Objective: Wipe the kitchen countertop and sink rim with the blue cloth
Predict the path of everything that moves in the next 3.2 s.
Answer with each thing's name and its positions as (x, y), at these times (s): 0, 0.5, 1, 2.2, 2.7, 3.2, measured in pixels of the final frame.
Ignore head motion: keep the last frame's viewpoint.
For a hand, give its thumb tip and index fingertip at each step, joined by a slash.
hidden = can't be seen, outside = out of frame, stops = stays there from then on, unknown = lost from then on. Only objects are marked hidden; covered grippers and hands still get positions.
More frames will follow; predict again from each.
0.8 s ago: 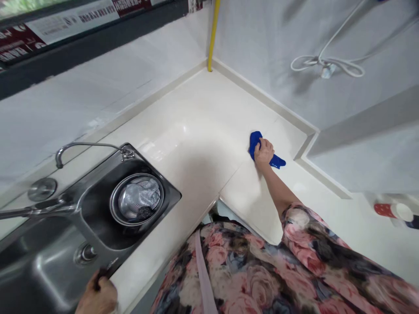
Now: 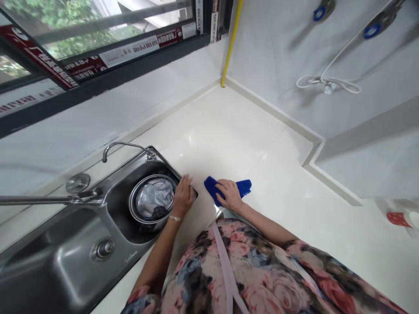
blue cloth: (224, 189) (220, 188) (234, 163) (275, 155) (285, 138) (265, 118)
left hand: (189, 189)/(191, 179) (193, 165)/(188, 158) (193, 165)/(187, 158) stops
right hand: (217, 193)/(214, 186) (208, 188)/(206, 182) (228, 160)/(226, 156) (279, 156)/(285, 151) (287, 141)/(289, 139) (266, 122)/(267, 119)

